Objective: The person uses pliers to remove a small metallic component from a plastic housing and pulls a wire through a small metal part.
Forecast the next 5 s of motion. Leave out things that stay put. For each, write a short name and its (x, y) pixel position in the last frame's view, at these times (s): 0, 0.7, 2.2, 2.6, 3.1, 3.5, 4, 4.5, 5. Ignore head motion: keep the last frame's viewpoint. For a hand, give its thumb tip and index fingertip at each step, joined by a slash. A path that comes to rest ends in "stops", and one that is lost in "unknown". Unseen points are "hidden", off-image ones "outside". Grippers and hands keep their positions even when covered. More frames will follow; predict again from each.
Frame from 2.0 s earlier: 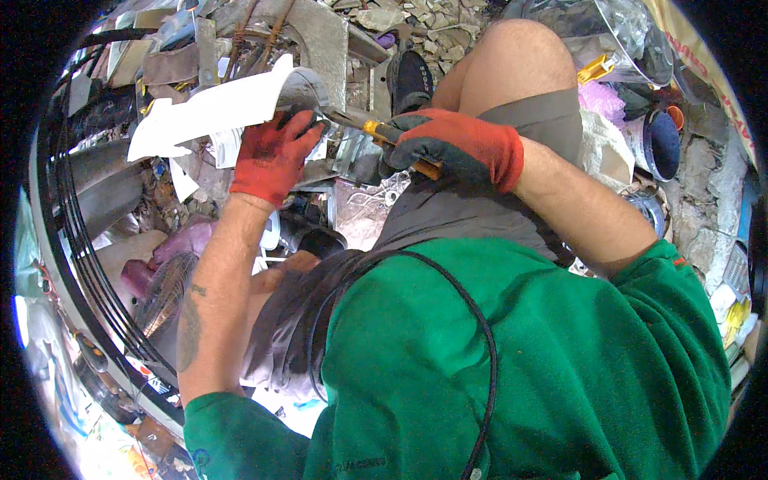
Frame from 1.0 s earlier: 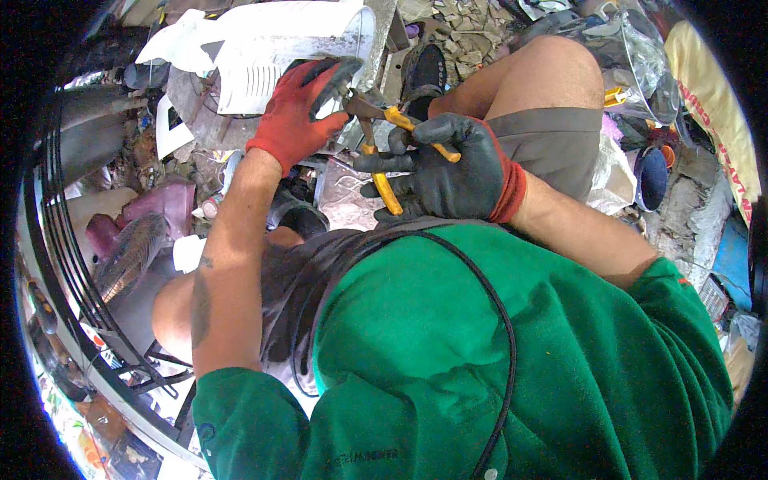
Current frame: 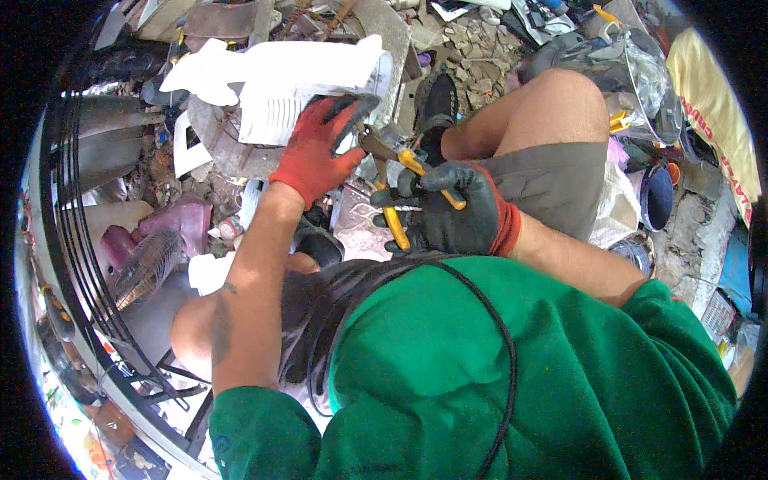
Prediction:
yellow-handled pliers: (394, 168) (394, 170) (393, 165) (416, 173) outside (358, 13) (349, 13) (365, 10) (368, 11)
white plastic housing: (294, 86) (293, 86) (293, 82) (286, 87) stops
left hand: (358, 155)/(357, 104) (360, 154)/(358, 104) (344, 136)/(356, 103) (335, 145)/(359, 119) (343, 144)/(360, 113) stops
right hand: (427, 175)/(402, 184) (428, 178)/(407, 189) (398, 212)/(405, 176) (444, 198)/(416, 206) (414, 14)/(400, 17) (377, 36)/(385, 21) (363, 49)/(367, 22) (409, 41)/(408, 23) (398, 141)/(395, 121)

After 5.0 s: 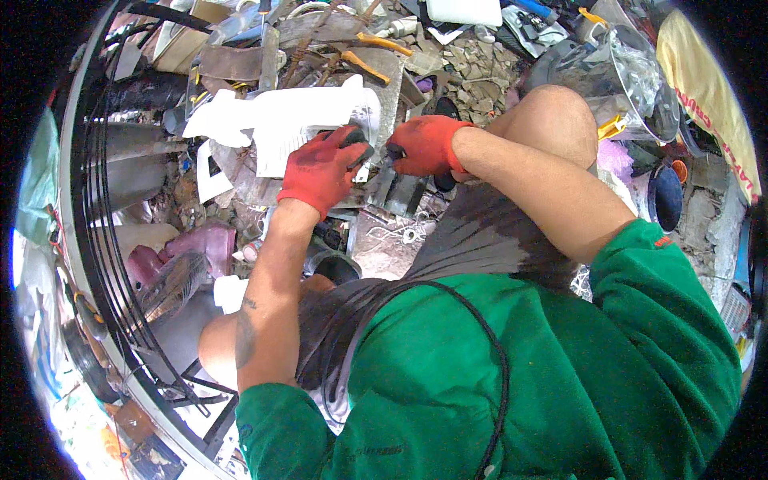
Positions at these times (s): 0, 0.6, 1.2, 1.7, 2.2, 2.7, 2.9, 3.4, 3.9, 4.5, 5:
gray metal bracket with wire: (397, 191) (394, 193) (391, 196) (395, 196) (394, 195) (396, 193) (396, 195) (392, 198) (398, 200) (407, 228) (392, 217)
left hand: (353, 169)/(363, 144) (358, 171)/(366, 144) (358, 177)/(360, 145) (364, 173)/(366, 145) (358, 174)/(366, 150) (361, 169)/(372, 140) (358, 170)/(369, 140) (360, 173)/(367, 154) (360, 163)/(364, 141) (356, 165)/(361, 145) (347, 171)/(346, 147)
right hand: (402, 169)/(398, 150) (401, 174)/(398, 162) (401, 174)/(398, 166) (404, 173)/(403, 165) (400, 172)/(399, 161) (408, 171)/(401, 160) (405, 170)/(400, 160) (401, 175)/(401, 165) (389, 176)/(397, 162) (371, 180)/(380, 183) (387, 200)/(386, 187)

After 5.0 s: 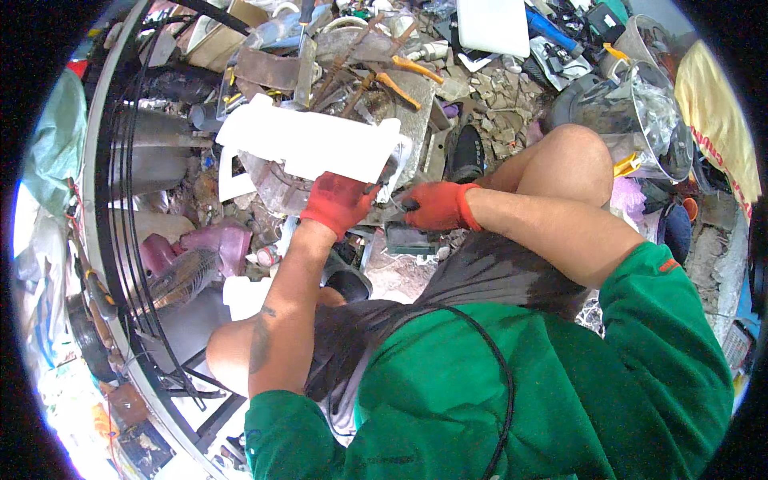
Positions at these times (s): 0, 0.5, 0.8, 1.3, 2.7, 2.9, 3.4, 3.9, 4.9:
white plastic housing: (322, 144) (331, 133) (331, 131) (343, 126) (360, 141) stops
gray metal bracket with wire: (410, 238) (432, 234) (432, 211) (382, 252) (402, 261) (398, 261) (380, 275) (384, 285) (382, 289)
left hand: (373, 188)/(374, 165) (370, 189)/(391, 166) (370, 185)/(387, 161) (369, 185)/(389, 161) (380, 242)/(380, 224) (381, 241)/(382, 220) (356, 254)/(349, 237) (360, 251)/(365, 240) (354, 247)/(357, 235)
right hand: (408, 221)/(408, 208) (430, 213)/(415, 201) (441, 206)/(435, 192) (395, 228)/(399, 222) (386, 230)/(376, 230) (385, 235)/(379, 233) (386, 268)/(372, 268) (383, 265)/(371, 245) (409, 91)/(417, 53)

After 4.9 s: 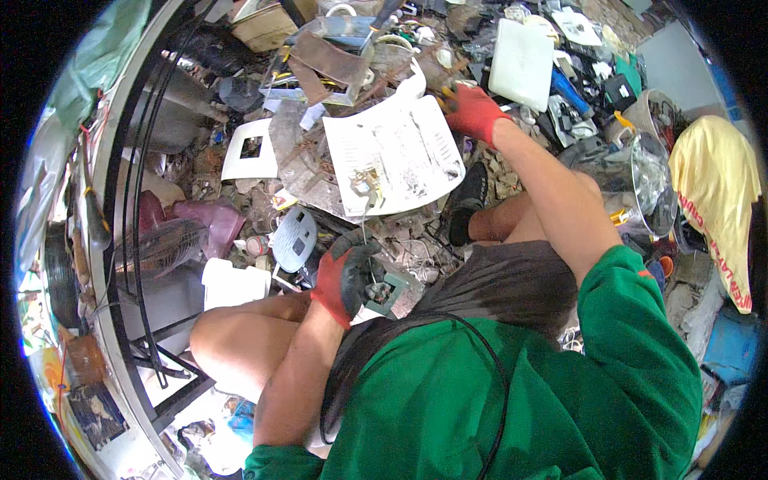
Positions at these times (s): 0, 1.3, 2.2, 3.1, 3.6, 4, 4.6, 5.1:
yellow-handled pliers: (444, 96) (408, 241) (418, 233) (404, 229) (409, 232) (400, 217) (391, 229) (391, 235)
white plastic housing: (392, 152) (392, 152) (392, 152) (392, 152) (373, 139) (403, 148) (420, 156) (420, 156)
gray metal bracket with wire: (386, 292) (374, 291) (380, 291) (381, 293) (391, 279) (374, 257) (364, 270) (371, 273)
left hand: (369, 246)/(371, 235) (358, 246)/(366, 237) (360, 242)/(367, 232) (359, 243)/(371, 239) (365, 243)/(373, 233) (345, 236)/(350, 223) (342, 244)/(347, 229) (351, 243)/(357, 232)
right hand: (442, 116)/(457, 84) (432, 275)/(419, 266) (430, 255)/(421, 244) (414, 257)/(409, 248) (409, 234)/(405, 221) (403, 229)/(400, 226) (400, 252)/(402, 248) (398, 255)/(388, 243)

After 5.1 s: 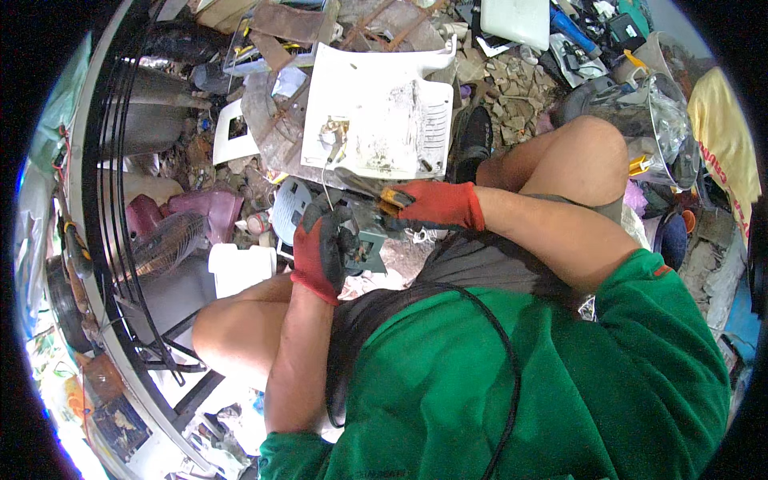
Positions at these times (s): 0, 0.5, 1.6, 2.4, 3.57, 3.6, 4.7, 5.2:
yellow-handled pliers: (385, 198) (383, 195) (382, 190) (388, 190) (378, 201) (377, 201) (408, 171) (411, 173)
gray metal bracket with wire: (365, 244) (370, 244) (360, 221) (365, 218) (336, 245) (332, 245) (374, 247) (376, 247)
left hand: (339, 213)/(344, 201) (347, 215)/(347, 200) (329, 217)/(324, 199) (331, 216)/(324, 192) (290, 234)/(301, 220) (285, 234)/(296, 220) (332, 231)/(345, 217) (333, 239)/(344, 216)
right hand: (395, 219)/(384, 206) (390, 219)/(383, 206) (381, 207)/(385, 216) (393, 201)/(389, 214) (398, 223)/(371, 191) (397, 224)/(371, 191) (391, 201)/(384, 180) (395, 203)/(384, 177)

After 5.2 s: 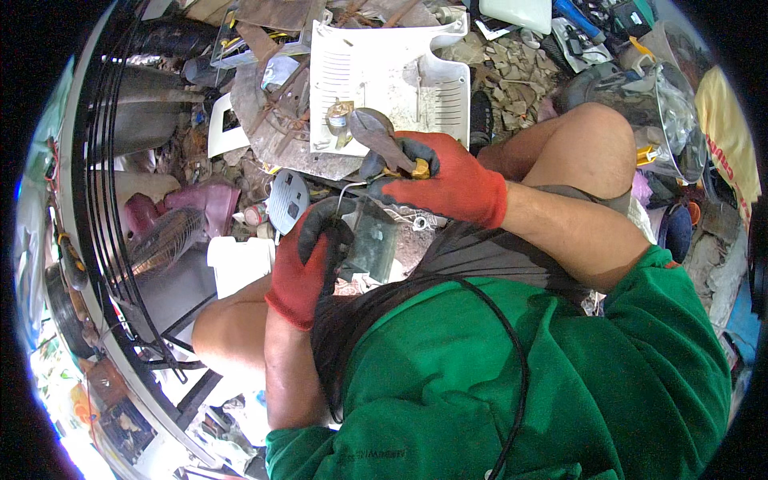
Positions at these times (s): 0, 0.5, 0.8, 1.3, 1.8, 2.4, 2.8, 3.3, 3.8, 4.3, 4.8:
yellow-handled pliers: (406, 163) (408, 156) (409, 145) (405, 162) (414, 153) (400, 166) (407, 153) (409, 159) (415, 168) (432, 178) (435, 168)
gray metal bracket with wire: (371, 241) (368, 237) (363, 238) (349, 243) (326, 239) (392, 234) (398, 233) (393, 237) (384, 242) (385, 245) (394, 242)
left hand: (326, 234)/(337, 209) (329, 234)/(340, 206) (321, 232)/(332, 206) (312, 237)/(320, 208) (271, 231)/(283, 217) (343, 242)/(347, 199) (351, 242)/(368, 206) (355, 244)/(366, 215) (349, 249)/(355, 219) (365, 255)/(378, 224) (365, 261)/(374, 235)
right hand: (388, 195)/(377, 168) (388, 168)/(382, 169) (388, 158)/(380, 157) (383, 186)/(380, 176) (393, 182)/(380, 165) (386, 190)/(370, 167) (387, 174)/(369, 155) (393, 178)/(371, 162) (402, 193)/(380, 174) (414, 198)/(389, 177) (413, 189)/(394, 172)

